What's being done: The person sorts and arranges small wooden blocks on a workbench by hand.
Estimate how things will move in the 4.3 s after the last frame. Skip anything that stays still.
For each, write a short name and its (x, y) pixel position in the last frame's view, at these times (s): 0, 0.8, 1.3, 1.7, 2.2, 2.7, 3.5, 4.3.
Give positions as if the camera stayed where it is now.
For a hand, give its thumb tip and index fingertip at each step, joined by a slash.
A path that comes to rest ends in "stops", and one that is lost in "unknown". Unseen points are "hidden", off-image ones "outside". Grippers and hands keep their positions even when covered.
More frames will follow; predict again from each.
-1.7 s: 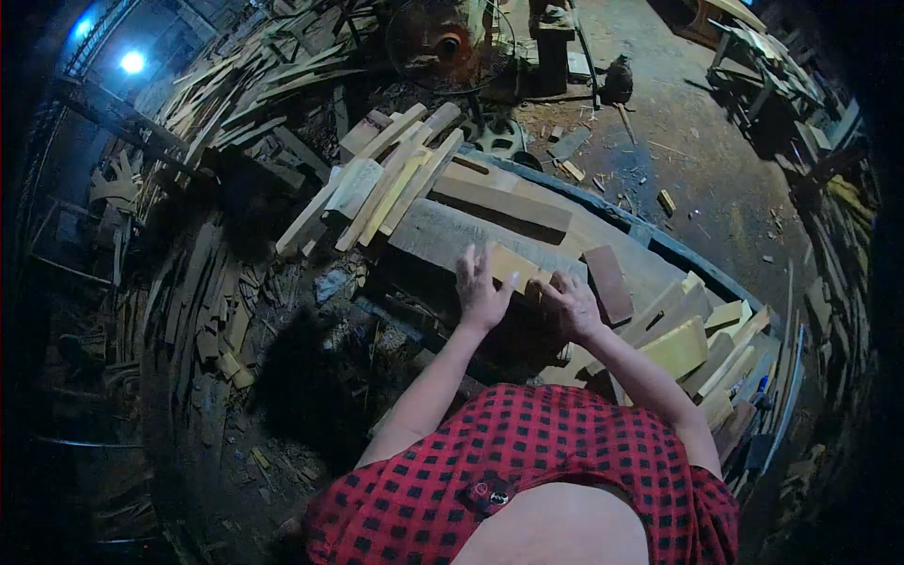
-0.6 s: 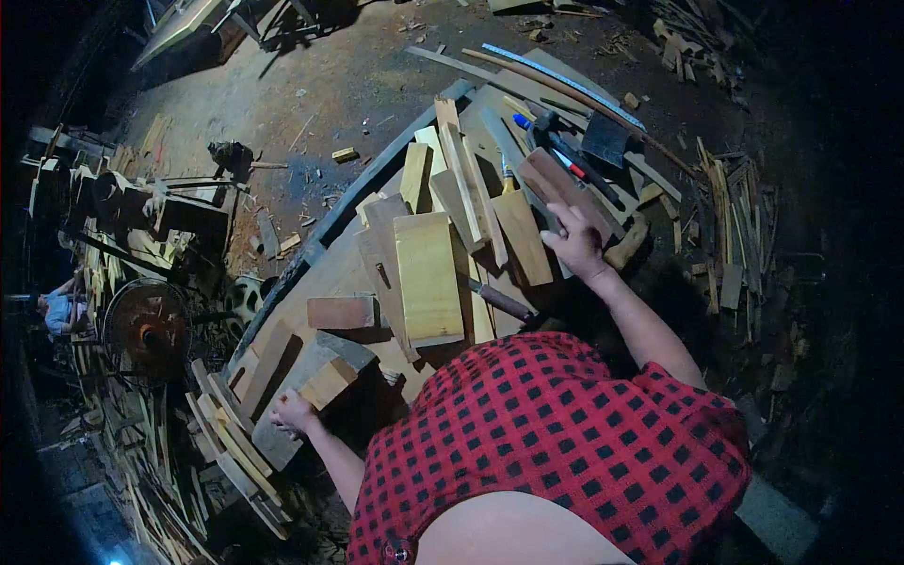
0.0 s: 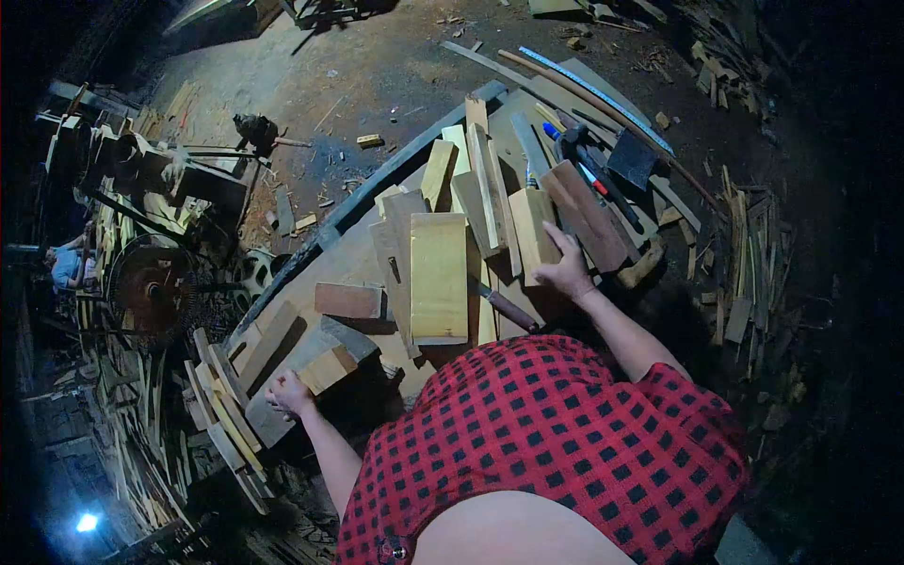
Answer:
light brown wooden sanding block: (326, 370) (326, 370) (326, 370) (326, 370) (306, 383) (313, 374) (312, 374) (293, 372)
curved yellow wooden piece: (237, 434) (237, 434) (237, 434) (237, 434) (237, 434) (227, 429) (266, 420) (283, 397)
tan rectangular wooden block: (535, 236) (548, 227) (526, 238) (520, 263) (384, 392) stops
left hand: (288, 370)/(284, 375) (287, 372)/(284, 378) (294, 371)/(287, 376) (286, 378)/(271, 380) (250, 454)/(235, 457) (247, 460)/(241, 461) (248, 454)/(251, 443) (254, 410)/(255, 407)
right hand: (539, 267)/(546, 223) (563, 236)/(549, 231) (538, 246)/(540, 225) (523, 242)/(538, 209) (328, 408)/(286, 391) (326, 392)/(288, 379) (324, 400)/(291, 381) (310, 400)/(277, 381)

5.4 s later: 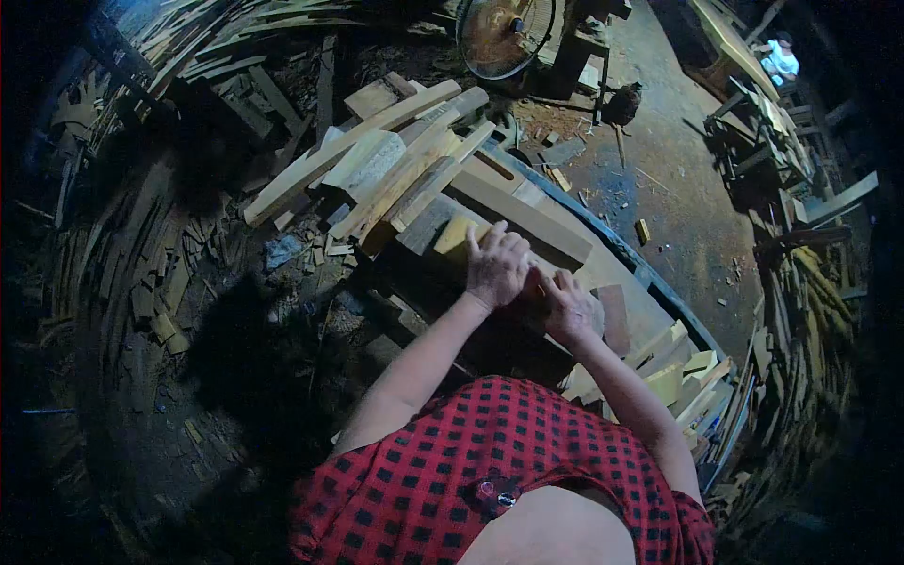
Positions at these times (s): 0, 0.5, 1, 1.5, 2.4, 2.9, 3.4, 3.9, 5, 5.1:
light brown wooden sanding block: (528, 280) (505, 262) (548, 325) (488, 261) (478, 258) (556, 341) (496, 243) (551, 325) (553, 336) (559, 344)
left hand: (525, 257)/(523, 246) (505, 239)/(506, 234) (552, 317)/(552, 303) (492, 234)/(492, 229) (476, 232)/(474, 225) (559, 325)/(554, 311) (497, 217)/(495, 211) (552, 309)/(547, 294) (551, 315)/(547, 304) (560, 325)/(555, 313)
right hand: (548, 310)/(539, 270) (526, 287)/(516, 248) (560, 367)/(560, 321) (506, 290)/(498, 244) (489, 283)/(488, 247) (568, 372)/(567, 336) (506, 271)/(505, 227) (564, 357)/(561, 320) (564, 362)/(561, 330) (570, 372)/(569, 338)

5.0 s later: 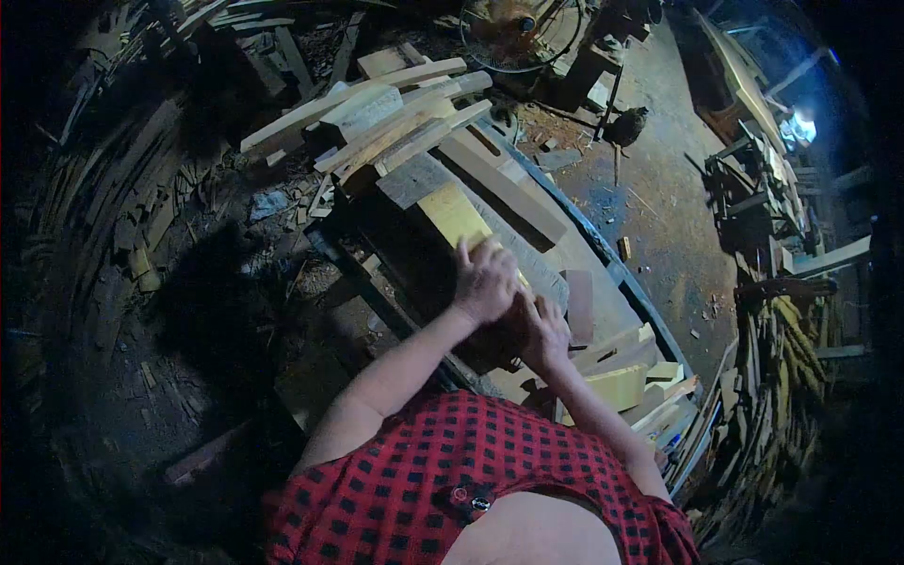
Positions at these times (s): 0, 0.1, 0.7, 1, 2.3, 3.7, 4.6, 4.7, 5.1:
light brown wooden sanding block: (514, 304) (518, 311) (466, 205) (507, 284) (520, 314) (443, 212) (499, 276) (479, 232) (473, 221)
left hand: (514, 273)/(511, 263) (521, 284)/(518, 272) (472, 173)/(471, 169) (507, 251)/(504, 241) (524, 288)/(522, 274) (444, 180)/(441, 178) (502, 248)/(500, 237) (482, 201)/(479, 197) (475, 189)/(474, 184)
right hand: (521, 327)/(522, 290) (526, 338)/(529, 299) (480, 229)/(480, 187) (518, 310)/(517, 267) (529, 341)/(531, 299) (458, 231)/(451, 188) (504, 304)/(509, 260) (482, 256)/(488, 214) (474, 245)/(484, 208)

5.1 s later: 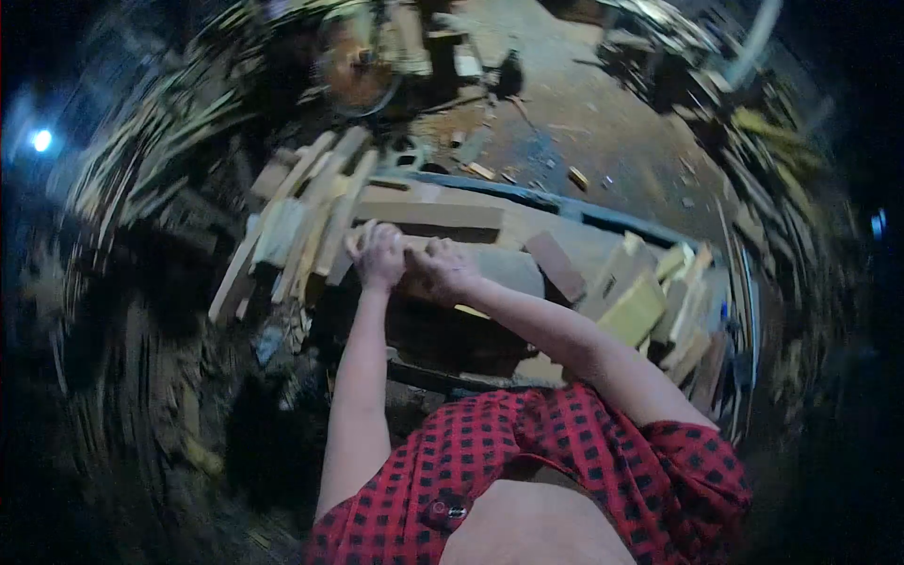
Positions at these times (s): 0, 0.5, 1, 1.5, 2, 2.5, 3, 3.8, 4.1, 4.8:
light brown wooden sanding block: (411, 264) (531, 306) (550, 319) (549, 320) (551, 320) (543, 310) (476, 300) (409, 259) (478, 313) (402, 270)
curved yellow wooden piece: (463, 305) (463, 305) (444, 282) (436, 282) (447, 264) (441, 275) (344, 316) stops
left hand: (397, 237)/(395, 233) (504, 289)/(504, 266) (420, 299)/(436, 258) (414, 292)/(439, 254) (431, 269)/(444, 259) (423, 307)/(439, 280) (463, 274)/(455, 255) (393, 231)/(391, 224) (459, 287)/(452, 277) (382, 245)/(378, 240)
right hand: (423, 283)/(409, 250) (551, 346)/(559, 315) (563, 368)/(578, 325) (560, 366)/(577, 325) (561, 366)/(578, 325) (564, 355)/(569, 317) (500, 316)/(479, 294) (430, 276)/(403, 246) (504, 333)/(472, 302) (427, 283)/(403, 264)

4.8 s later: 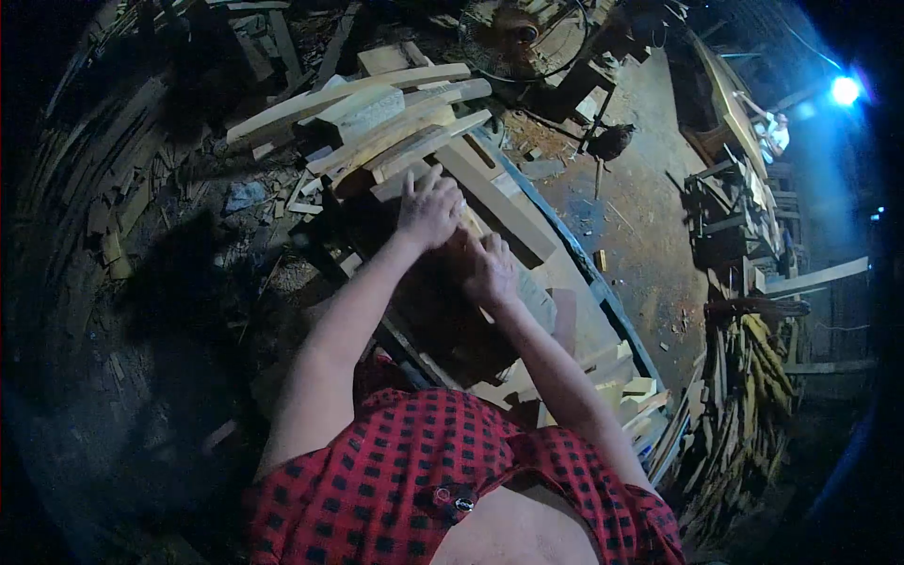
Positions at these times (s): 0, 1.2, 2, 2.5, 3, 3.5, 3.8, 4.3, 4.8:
light brown wooden sanding block: (460, 237) (493, 289) (453, 211) (509, 333) (461, 209) (512, 337) (472, 268) (485, 282) (490, 263)
left hand: (460, 202)/(458, 194) (498, 249)/(496, 241) (454, 171)/(455, 169) (513, 301)/(511, 287) (469, 169)/(468, 166) (515, 305)/(513, 288) (471, 232)/(468, 222) (483, 247)/(481, 237) (496, 228)/(492, 222)
right hand: (473, 266)/(467, 233) (494, 310)/(499, 272) (452, 234)/(463, 196) (512, 358)/(514, 319) (465, 229)/(472, 189) (512, 356)/(518, 324) (480, 300)/(476, 254) (488, 308)/(487, 270) (489, 286)/(497, 249)

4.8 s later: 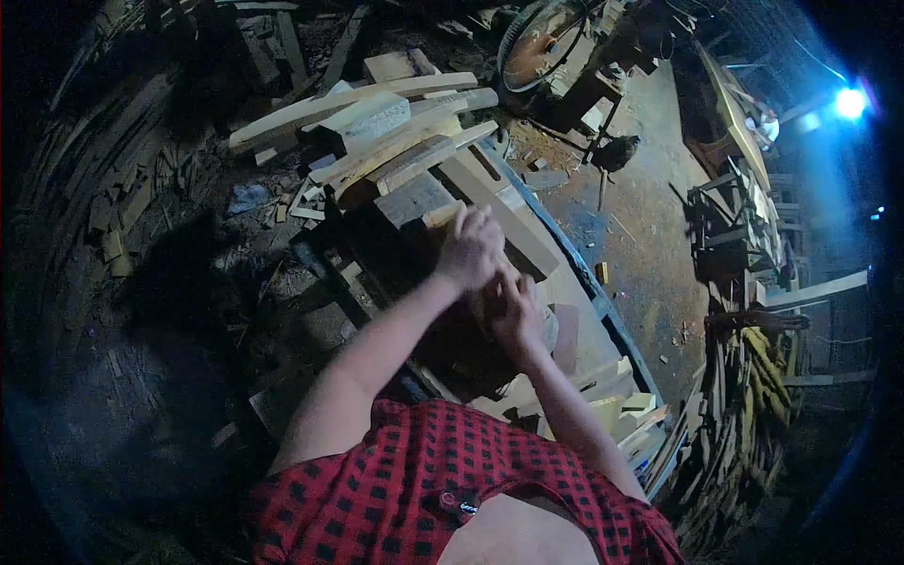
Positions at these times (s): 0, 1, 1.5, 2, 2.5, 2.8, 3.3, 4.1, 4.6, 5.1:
light brown wooden sanding block: (493, 280) (502, 335) (459, 243) (512, 348) (468, 226) (495, 304) (478, 287) (515, 356) (464, 227) (530, 364)
left hand: (501, 245)/(497, 238) (506, 303)/(505, 292) (461, 201)/(461, 197) (519, 315)/(521, 300) (477, 186)/(477, 179) (500, 268)/(498, 254) (479, 259)/(479, 243) (522, 327)/(522, 312) (472, 183)/(472, 179) (528, 342)/(533, 330)
right hand: (492, 303)/(501, 266) (508, 359)/(509, 323) (471, 264)/(466, 225) (515, 369)/(520, 333) (478, 249)/(479, 209) (500, 326)/(504, 290) (481, 314)/(482, 278) (509, 386)/(521, 344) (460, 244)/(477, 206) (522, 391)/(537, 365)

